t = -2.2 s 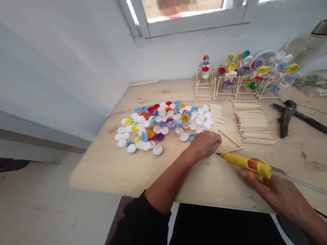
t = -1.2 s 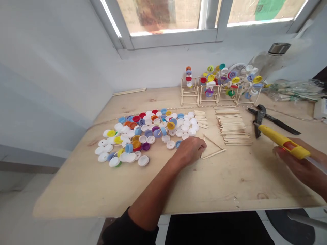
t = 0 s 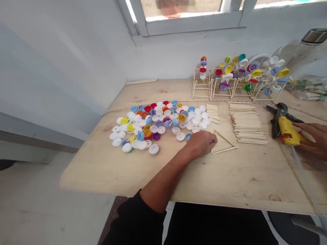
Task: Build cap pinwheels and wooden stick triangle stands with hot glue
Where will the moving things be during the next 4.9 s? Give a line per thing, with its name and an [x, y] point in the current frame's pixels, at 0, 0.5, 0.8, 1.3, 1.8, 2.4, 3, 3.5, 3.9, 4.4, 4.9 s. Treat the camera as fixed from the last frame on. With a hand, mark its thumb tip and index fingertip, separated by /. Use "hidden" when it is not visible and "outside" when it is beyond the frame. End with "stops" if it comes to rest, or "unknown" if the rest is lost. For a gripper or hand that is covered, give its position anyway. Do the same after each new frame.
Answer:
left hand: [211, 143]/[214, 148] [211, 143]/[214, 148] [211, 143]/[214, 147] [211, 143]/[215, 147] [210, 143]/[215, 147] [210, 143]/[215, 146] [209, 143]/[214, 146] [210, 148]/[214, 151] [206, 156]/[210, 156] stops
right hand: [291, 138]/[293, 126] [257, 152]/[253, 148] [225, 151]/[224, 152] [223, 149]/[224, 153] [221, 148]/[223, 153] [219, 149]/[223, 153] [242, 147]/[239, 147] [243, 154]/[237, 151] [245, 156]/[236, 151] [246, 158]/[237, 154] [246, 159]/[236, 153]

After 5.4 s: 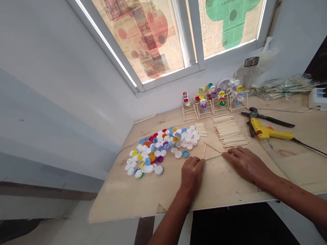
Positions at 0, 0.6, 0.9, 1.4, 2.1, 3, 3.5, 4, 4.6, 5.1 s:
wooden stick triangle: [211, 152] [211, 152] [209, 151] [207, 152] [183, 171] [170, 180] stops
white bottle cap: [159, 169] [159, 169] [159, 169] [159, 169] [159, 169] [151, 168] [150, 167] hidden hidden hidden
left hand: [201, 163]/[205, 164] [198, 159]/[201, 156] [203, 153]/[203, 154] [202, 150]/[202, 147] [179, 167]/[181, 168] [155, 175]/[155, 171] [151, 172]/[153, 170] [150, 174]/[152, 173] [166, 167]/[166, 168] [167, 170]/[171, 168]
right hand: [234, 160]/[224, 157] [227, 152]/[222, 151] [213, 146]/[213, 146] [208, 145]/[211, 147] [209, 146]/[208, 144] [211, 145]/[210, 143] stops

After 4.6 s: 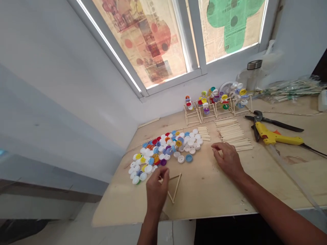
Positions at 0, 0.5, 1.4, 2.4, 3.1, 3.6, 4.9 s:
wooden stick triangle: [173, 186] [174, 186] [162, 189] [159, 188] stops
thin wooden stick: hidden hidden hidden hidden [239, 153] [234, 156] [230, 142]
left hand: [168, 172]/[169, 173] [170, 175]/[174, 173] [160, 181]/[162, 183] [229, 152]/[230, 153] [228, 156]/[227, 156] [226, 159]/[225, 160] [232, 147]/[229, 152]
right hand: [215, 150]/[212, 149] [215, 150]/[213, 149] [214, 150]/[212, 150] [248, 132]/[239, 137] [246, 133]/[239, 136] [239, 135]/[233, 139] [228, 134]/[227, 136]

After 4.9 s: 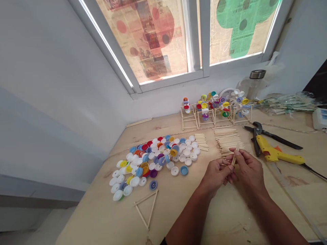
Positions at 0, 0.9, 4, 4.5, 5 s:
thin wooden stick: [235, 158] [234, 162] [220, 157] [222, 159] [225, 162]
left hand: [238, 166]/[232, 170] [235, 167]/[235, 171] [223, 157]/[223, 161] [226, 158]/[226, 163] [230, 161]/[229, 166]
right hand: [234, 150]/[229, 149] [234, 148]/[232, 151] [261, 160]/[258, 149] [311, 166]/[304, 160] [283, 160]/[278, 151]

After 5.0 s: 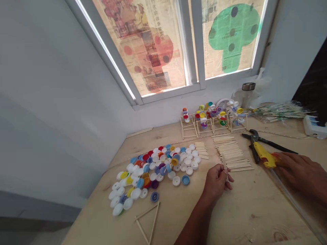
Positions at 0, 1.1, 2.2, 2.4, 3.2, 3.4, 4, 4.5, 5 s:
yellow hot glue gun: [266, 157] [273, 147] [279, 156] [292, 153] [320, 157] [319, 158] [320, 157] stops
thin wooden stick: [225, 169] [224, 167] [225, 163] [238, 169] [240, 172] stops
right hand: [280, 165]/[275, 157] [273, 147]/[270, 146] [270, 163]/[267, 163] [273, 162]/[270, 162] [277, 163]/[271, 163] stops

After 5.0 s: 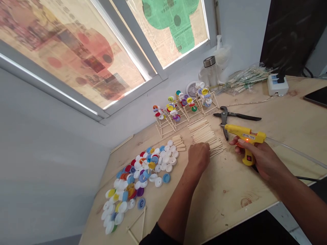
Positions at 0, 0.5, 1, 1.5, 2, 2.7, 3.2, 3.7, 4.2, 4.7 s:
thin wooden stick: [216, 152] [207, 161] [208, 181] [206, 177] [205, 178] [204, 179] [205, 178] [206, 178] [212, 173] [220, 162]
thin wooden stick: [215, 150] [206, 160] [204, 172] [205, 176] [204, 176] [203, 177] [204, 177] [205, 177] [211, 172] hidden
left hand: [205, 152]/[208, 154] [197, 164]/[201, 166] [195, 186]/[199, 179] [195, 186]/[199, 185] [193, 187]/[199, 182] [188, 191]/[193, 188] [189, 190]/[193, 189] [194, 184]/[198, 181] [203, 177]/[207, 180] [210, 165]/[212, 168]

